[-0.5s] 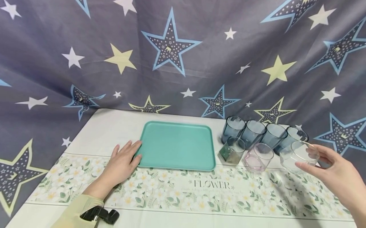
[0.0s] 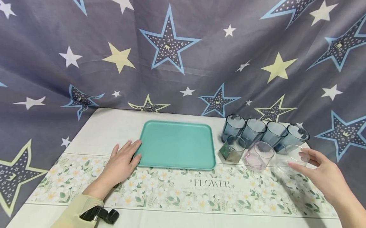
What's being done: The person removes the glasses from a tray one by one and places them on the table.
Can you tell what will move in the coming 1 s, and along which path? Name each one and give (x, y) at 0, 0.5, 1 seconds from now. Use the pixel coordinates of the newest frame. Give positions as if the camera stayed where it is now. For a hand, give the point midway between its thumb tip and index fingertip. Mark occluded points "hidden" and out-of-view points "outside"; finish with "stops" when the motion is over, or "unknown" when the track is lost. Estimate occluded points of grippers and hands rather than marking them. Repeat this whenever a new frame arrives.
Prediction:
right hand: (293, 153) (285, 154) (284, 155)

